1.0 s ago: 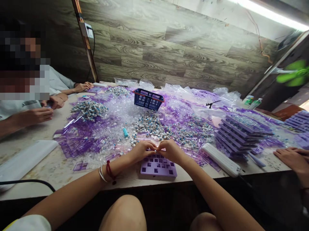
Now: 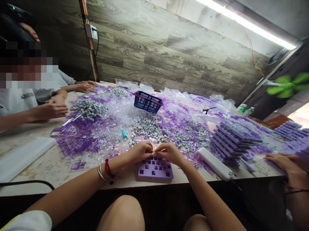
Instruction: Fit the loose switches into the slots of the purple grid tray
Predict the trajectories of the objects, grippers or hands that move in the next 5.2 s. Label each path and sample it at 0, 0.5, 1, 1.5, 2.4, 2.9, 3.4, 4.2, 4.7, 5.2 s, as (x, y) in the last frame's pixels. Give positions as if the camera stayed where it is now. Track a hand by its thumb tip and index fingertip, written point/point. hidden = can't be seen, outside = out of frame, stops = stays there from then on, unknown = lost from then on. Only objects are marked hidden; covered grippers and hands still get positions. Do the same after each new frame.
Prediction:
left hand: (152, 154)/(153, 156) (145, 141)/(145, 142) (132, 133)/(134, 132) (130, 136)/(134, 135) (142, 138)/(141, 137) (141, 140)/(141, 138) (142, 140)/(142, 138) (151, 148)/(149, 144) (153, 153)/(154, 151) (154, 153)/(153, 152)
right hand: (157, 151)/(154, 153) (159, 143)/(157, 141) (161, 143)/(159, 142) (163, 144)/(163, 143) (151, 155)/(147, 152) (152, 153)/(147, 154) (151, 153)/(146, 154) (155, 153)/(152, 151) (157, 154)/(154, 153) (158, 154)/(154, 154)

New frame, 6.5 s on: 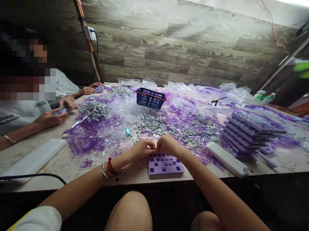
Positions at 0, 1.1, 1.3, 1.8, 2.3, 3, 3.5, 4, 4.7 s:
left hand: (157, 152)/(155, 152) (159, 152)/(155, 152) (157, 153)/(154, 151) (154, 154)/(155, 152) (157, 153)/(155, 154) (157, 154)/(158, 155) (155, 151)/(154, 150) (152, 143)/(148, 146) (150, 142)/(153, 143)
right hand: (159, 150)/(157, 152) (158, 149)/(155, 151) (160, 151)/(155, 151) (159, 151)/(155, 153) (160, 152)/(156, 156) (160, 152)/(156, 157) (163, 142)/(158, 142) (157, 135)/(152, 135) (160, 139)/(157, 139)

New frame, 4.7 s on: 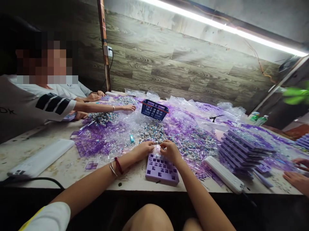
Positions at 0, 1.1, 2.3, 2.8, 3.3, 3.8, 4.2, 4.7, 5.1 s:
right hand: (162, 148)/(159, 148) (152, 159)/(147, 161) (155, 157)/(148, 155) (160, 178)/(156, 153) (165, 158)/(161, 155) (160, 155)/(157, 150) (165, 161)/(157, 158) (164, 163)/(158, 162) (162, 164)/(157, 164)

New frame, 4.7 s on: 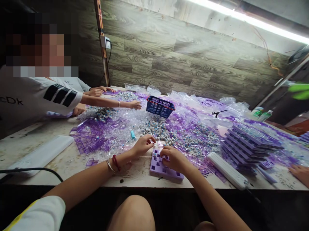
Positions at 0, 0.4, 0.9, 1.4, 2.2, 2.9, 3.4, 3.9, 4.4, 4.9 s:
left hand: (152, 144)/(155, 144) (152, 145)/(155, 144) (152, 145)/(155, 145) (149, 146)/(154, 148) (154, 156)/(154, 154) (154, 155)/(153, 154) (153, 156)/(152, 157) (156, 155)/(152, 156) (153, 155)/(152, 156) (153, 156)/(151, 154)
right hand: (166, 159)/(159, 158) (164, 161)/(158, 160) (162, 157)/(160, 157) (157, 155)/(155, 156) (157, 155)/(154, 156) (159, 155)/(154, 155) (158, 155)/(154, 157) (156, 154)/(154, 155) (161, 149)/(157, 149) (171, 143)/(166, 139)

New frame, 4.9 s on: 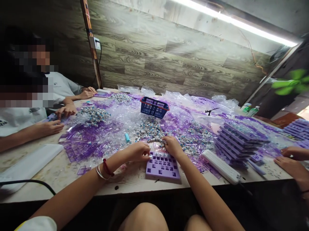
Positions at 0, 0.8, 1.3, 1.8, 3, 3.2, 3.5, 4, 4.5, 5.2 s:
left hand: (149, 158)/(147, 157) (148, 158)/(146, 157) (149, 160)/(146, 156) (158, 157)/(161, 155) (146, 143)/(150, 145) (146, 144)/(150, 146) (146, 146)/(149, 148) (146, 148)/(149, 148) (149, 149)/(150, 148) (151, 157)/(153, 156)
right hand: (167, 144)/(161, 140) (167, 146)/(162, 146) (166, 145)/(165, 144) (157, 157)/(158, 155) (152, 160)/(151, 158) (153, 159)/(153, 158) (153, 158)/(152, 159) (153, 157)/(152, 158) (159, 154)/(155, 150) (155, 158)/(152, 156)

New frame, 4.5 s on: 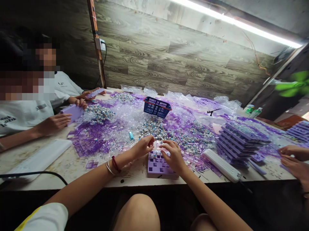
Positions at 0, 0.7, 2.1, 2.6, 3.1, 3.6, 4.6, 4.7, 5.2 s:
left hand: (152, 146)/(153, 145) (154, 154)/(156, 153) (151, 142)/(151, 143) unknown
right hand: (161, 151)/(158, 148) (158, 155)/(155, 153) (169, 120)/(168, 121) (126, 118)/(123, 114) (133, 125)/(134, 127) (148, 131)/(148, 129) (164, 162)/(162, 161) (163, 160)/(161, 159) (157, 156)/(156, 156)

